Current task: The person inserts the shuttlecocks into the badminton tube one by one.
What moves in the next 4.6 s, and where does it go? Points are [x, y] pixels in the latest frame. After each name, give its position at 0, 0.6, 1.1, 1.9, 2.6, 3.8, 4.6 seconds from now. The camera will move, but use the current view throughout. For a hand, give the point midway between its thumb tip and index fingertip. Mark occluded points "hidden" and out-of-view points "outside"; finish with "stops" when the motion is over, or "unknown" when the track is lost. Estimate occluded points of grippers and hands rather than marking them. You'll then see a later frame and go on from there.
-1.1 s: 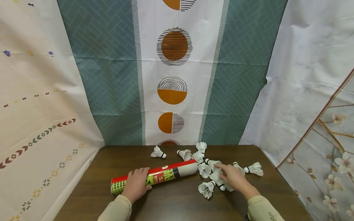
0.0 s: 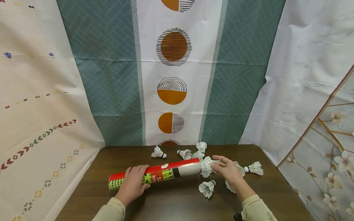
white feather shuttlecock: [230, 185] [230, 185] [230, 185] [230, 185] hidden [226, 180] [214, 169]
right hand: [210, 161] [202, 163] [199, 162] [198, 162] [211, 162] [223, 176] [223, 161]

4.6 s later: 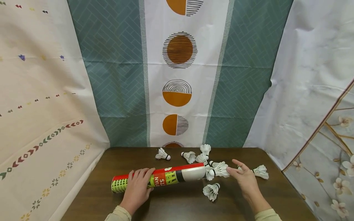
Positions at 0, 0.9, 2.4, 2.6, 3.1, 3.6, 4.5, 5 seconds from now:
white feather shuttlecock: [211, 191] [211, 191] [212, 184] [219, 178] [218, 172] [210, 171] hidden hidden
right hand: [227, 164] [205, 167] [210, 176] [216, 174] [223, 166] [209, 164] [203, 168] [204, 168]

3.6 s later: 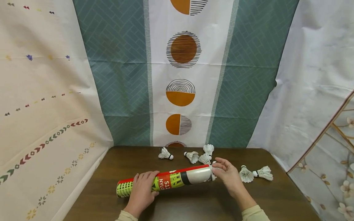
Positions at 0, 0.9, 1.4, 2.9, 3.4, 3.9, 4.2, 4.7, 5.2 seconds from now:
white feather shuttlecock: [263, 173] [263, 173] [263, 173] [259, 164] [234, 162] [216, 168] hidden hidden hidden
right hand: [213, 164] [206, 168] [207, 168] [266, 160] [240, 158] [216, 163] [212, 165] stops

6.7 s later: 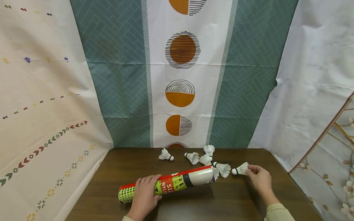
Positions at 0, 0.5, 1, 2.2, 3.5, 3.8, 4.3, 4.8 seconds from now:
red and green shuttlecock tube: [166, 185] [167, 184] [168, 184] [167, 186] [160, 177] [161, 179] stops
white feather shuttlecock: [241, 169] [238, 168] [222, 170] hidden hidden hidden hidden hidden
white feather shuttlecock: [222, 169] [222, 169] [222, 169] [222, 169] [223, 169] [223, 169] [229, 164] [225, 163]
left hand: [160, 188] [161, 188] [161, 188] [161, 189] [155, 181] [156, 183] [155, 184] [156, 185]
right hand: [246, 170] [245, 166] [228, 167] [209, 171] [229, 167] [226, 165] [232, 162] [233, 160]

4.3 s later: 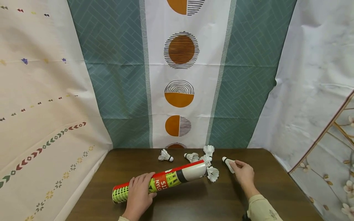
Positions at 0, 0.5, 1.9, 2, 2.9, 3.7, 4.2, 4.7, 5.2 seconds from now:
red and green shuttlecock tube: [159, 182] [161, 182] [159, 183] [159, 183] [161, 184] [162, 185] [161, 185] [165, 186] [166, 186]
white feather shuttlecock: [212, 174] [212, 174] [212, 174] [212, 174] [212, 173] [214, 172] [216, 167] hidden hidden
left hand: [154, 185] [155, 186] [154, 186] [154, 186] [156, 187] [157, 189] [156, 189] [160, 189] [162, 189]
right hand: [232, 163] [233, 160] [221, 166] [222, 167] [212, 171] [214, 168] [220, 165] [207, 168] [206, 167]

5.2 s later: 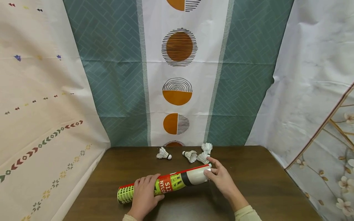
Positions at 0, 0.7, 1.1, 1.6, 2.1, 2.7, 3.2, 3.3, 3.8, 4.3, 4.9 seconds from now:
white feather shuttlecock: [207, 149] [207, 149] [208, 148] [217, 159] [213, 165] hidden hidden hidden hidden hidden hidden
white feather shuttlecock: [204, 158] [204, 158] [204, 158] [204, 158] [204, 158] [204, 158] [204, 158] [204, 158] [222, 173] [221, 167] hidden
right hand: [204, 165] [207, 154] [202, 152] [219, 153] [209, 159] [203, 164] [211, 162] [214, 162] [220, 168] [225, 163] [212, 165]

